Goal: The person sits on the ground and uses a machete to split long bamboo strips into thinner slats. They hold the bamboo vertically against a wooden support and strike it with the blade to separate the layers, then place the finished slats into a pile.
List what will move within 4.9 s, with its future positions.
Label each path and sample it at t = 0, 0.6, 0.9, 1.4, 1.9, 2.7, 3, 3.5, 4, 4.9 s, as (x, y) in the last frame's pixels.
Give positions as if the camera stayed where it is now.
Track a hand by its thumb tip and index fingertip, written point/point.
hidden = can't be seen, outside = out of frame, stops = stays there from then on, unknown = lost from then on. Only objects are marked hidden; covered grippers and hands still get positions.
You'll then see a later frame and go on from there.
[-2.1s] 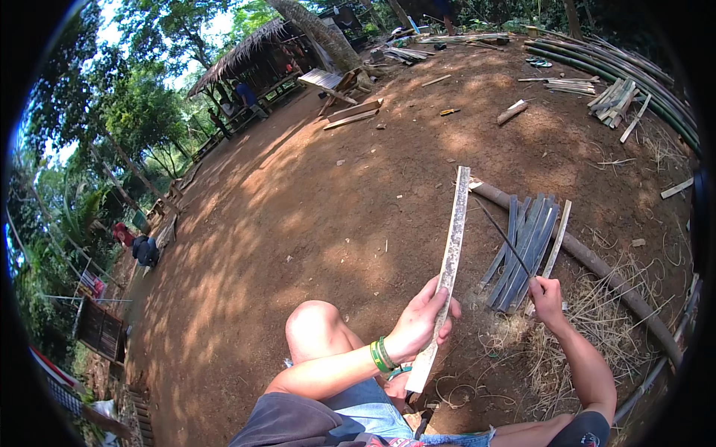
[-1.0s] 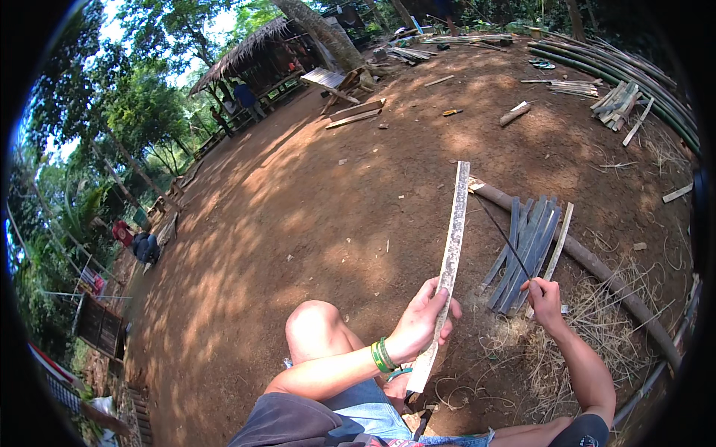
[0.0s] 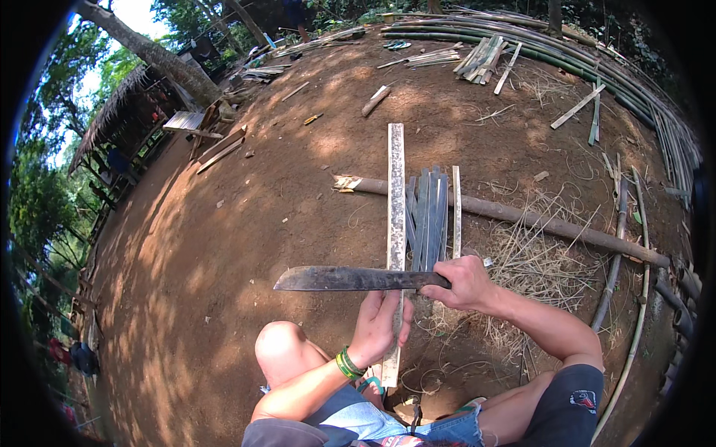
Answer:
flat bamboo slat with mottled pale face: (396, 253) (412, 212) (418, 234) (438, 241) (436, 274) (174, 262) (221, 245) (383, 253) (397, 253) (393, 268)
machete with dark blade: (371, 279) (449, 166) (420, 217) (525, 141) (472, 132) (413, 148) (398, 162) (420, 169) (431, 190) (358, 284)
left hand: (396, 287)/(404, 284) (401, 246)/(415, 236) (409, 267)/(421, 251) (431, 274)/(440, 263) (425, 323)/(425, 306) (182, 265)/(151, 243) (222, 249)/(225, 242) (380, 263)/(388, 261) (395, 266)/(405, 263) (388, 280)/(387, 262)
right hand: (422, 292)/(447, 284) (478, 200)/(494, 221) (459, 233)/(489, 237) (522, 185)/(520, 209) (451, 183)/(453, 197) (406, 185)/(407, 200) (397, 199)/(400, 216) (430, 213)/(439, 230) (453, 227)/(467, 239) (407, 290)/(432, 282)

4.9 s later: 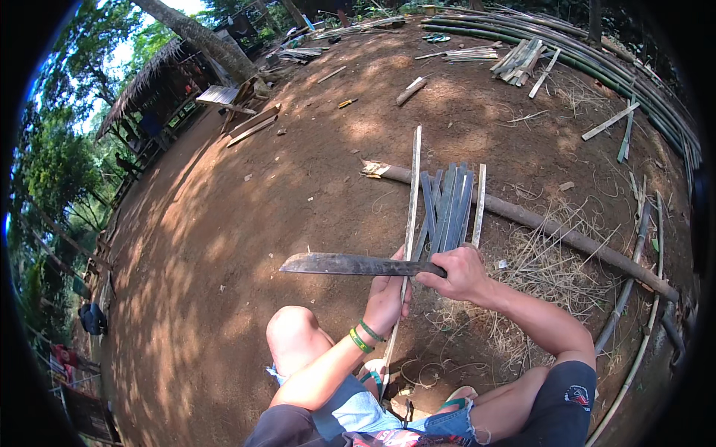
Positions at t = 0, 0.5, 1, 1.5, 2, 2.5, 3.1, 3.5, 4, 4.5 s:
flat bamboo slat with mottled pale face: (408, 255) (448, 264) (424, 257) (449, 275) (432, 255) (450, 274) (443, 280) stops
machete with dark blade: (373, 266) (505, 147) (381, 289) (525, 145) (399, 263) (525, 144) (476, 143) (477, 143) (483, 145) (496, 139)
left hand: (402, 265)/(404, 248) (422, 297)/(432, 279) (413, 275)/(429, 263) (427, 301)/(447, 290) (417, 282)/(433, 271) (428, 309)/(435, 292) (432, 316)/(427, 304) (427, 316)/(421, 303) stops
right hand: (418, 277)/(445, 274) (519, 178)/(526, 208) (429, 298)/(457, 292) (538, 181)/(539, 215) (447, 272)/(475, 271) (524, 183)/(524, 206) (478, 189)/(488, 207) (481, 185)/(490, 204) (490, 183)/(499, 198) (498, 177)/(502, 192)

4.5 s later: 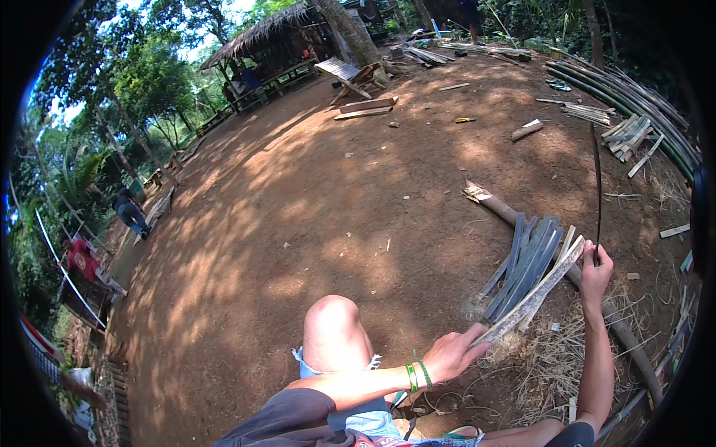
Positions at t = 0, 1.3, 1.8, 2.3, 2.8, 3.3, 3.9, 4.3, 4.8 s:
flat bamboo slat with mottled pale face: (514, 317) (464, 245) (450, 255) (440, 288) (494, 325) (511, 298) (534, 311) (522, 298) (545, 315)
machete with dark blade: (600, 207) (545, 229) (507, 262) (511, 261) (527, 260) (483, 293) (609, 236) (486, 303) (623, 260)
left hand: (488, 345)/(485, 334) (476, 287)/(470, 279) (488, 298)/(479, 288) (482, 317)/(491, 281) (476, 340)/(490, 330) (499, 329)/(504, 306) (498, 350)/(509, 329) (506, 336)/(514, 317) (499, 361)/(515, 338)
right hand: (590, 242)/(588, 257) (530, 286)/(529, 284) (504, 312)/(504, 311) (526, 310)/(527, 307) (552, 292)/(554, 276) (523, 321)/(529, 324) (607, 275)/(602, 286) (531, 329)/(530, 333) (617, 295)/(614, 301)

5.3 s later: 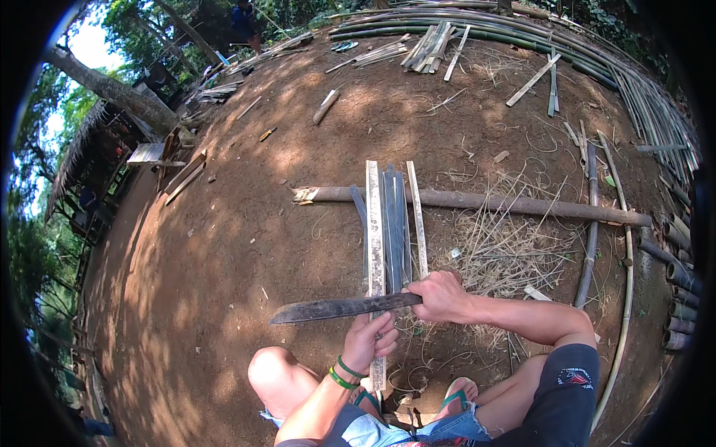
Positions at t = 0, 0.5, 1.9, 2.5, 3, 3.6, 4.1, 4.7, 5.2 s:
flat bamboo slat with mottled pale face: (376, 274) (399, 278) (387, 271) (417, 284) (381, 265) (407, 285) (385, 273) (401, 284) (381, 278)
machete with dark blade: (358, 305) (468, 160) (366, 285) (450, 157) (370, 288) (422, 167) (364, 298) (471, 138) (362, 306)
left hand: (387, 314)/(387, 295) (394, 337)/(399, 310) (395, 318)/(388, 290) (403, 339)/(401, 314) (392, 308)/(392, 304) (410, 339)/(408, 329) (385, 314)/(394, 297) (399, 331)/(409, 309) (386, 313)/(392, 292)
right hand: (419, 291)/(421, 293) (490, 193)/(489, 201) (430, 284)/(432, 286) (480, 192)/(481, 197) (430, 286)/(433, 288) (466, 192)/(469, 203) (426, 285)/(431, 288) (483, 174)/(485, 187) (420, 290)/(423, 290)

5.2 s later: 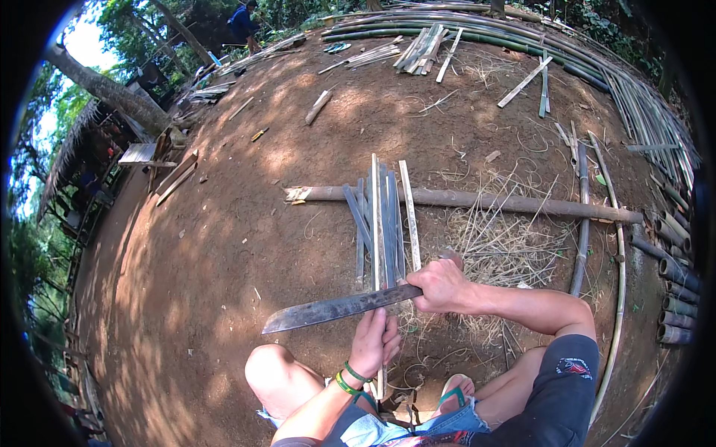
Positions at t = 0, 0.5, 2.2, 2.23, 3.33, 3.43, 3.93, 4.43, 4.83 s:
flat bamboo slat with mottled pale face: (377, 275) (400, 281) (373, 276) (374, 276) (377, 277) (375, 277) (372, 271) (394, 280) (384, 274)
machete with dark blade: (358, 303) (453, 153) (376, 221) (366, 250) (426, 167) (376, 221) (354, 296) (448, 142) (366, 308)
left hand: (383, 309)/(387, 289) (386, 322)/(403, 302) (370, 309)/(383, 292) (370, 307)/(382, 291) (365, 311)/(388, 292) (364, 305)/(387, 287) (369, 308)/(383, 288) (384, 322)/(401, 307) (389, 311)/(394, 298)
right hand: (415, 286)/(418, 287) (473, 186)/(474, 197) (438, 240)/(441, 248) (433, 257)/(436, 263) (463, 201)/(466, 211) (440, 240)/(443, 246) (419, 278)/(413, 273) (469, 180)/(473, 192) (424, 285)/(422, 283)

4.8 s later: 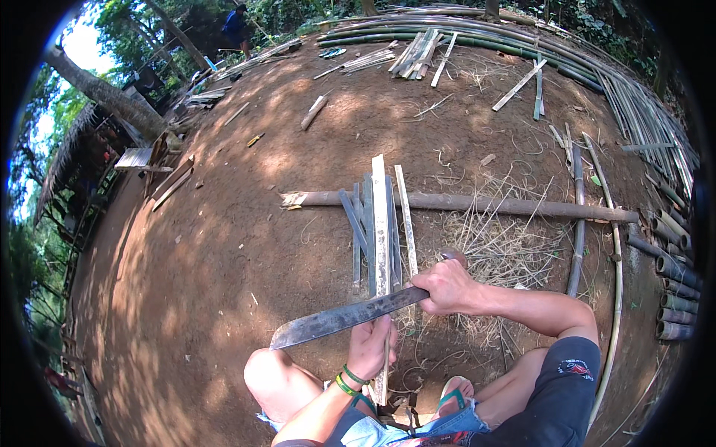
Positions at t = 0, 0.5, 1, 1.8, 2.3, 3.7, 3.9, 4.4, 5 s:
flat bamboo slat with mottled pale face: (381, 277) (409, 285) (419, 289) (409, 288) (379, 284) (373, 281) (369, 283) (385, 290) (382, 288)
machete with dark blade: (364, 312) (449, 135) (444, 114) (428, 126) (440, 135) (384, 223) (350, 307) (374, 221) (369, 236)
left hand: (386, 314)/(392, 302) (406, 334)/(403, 315) (408, 335)/(406, 316) (401, 329)/(395, 312) (373, 308)/(385, 299) (365, 305)/(369, 282) (360, 303)/(362, 282) (377, 329)/(380, 302) (370, 322)/(380, 299)
right hand: (421, 288)/(419, 286) (466, 177)/(472, 194) (452, 166)/(457, 185) (446, 180)/(451, 188) (460, 176)/(462, 184) (419, 249)/(438, 255) (396, 310)/(420, 302) (420, 235)/(443, 237) (415, 246)/(440, 246)

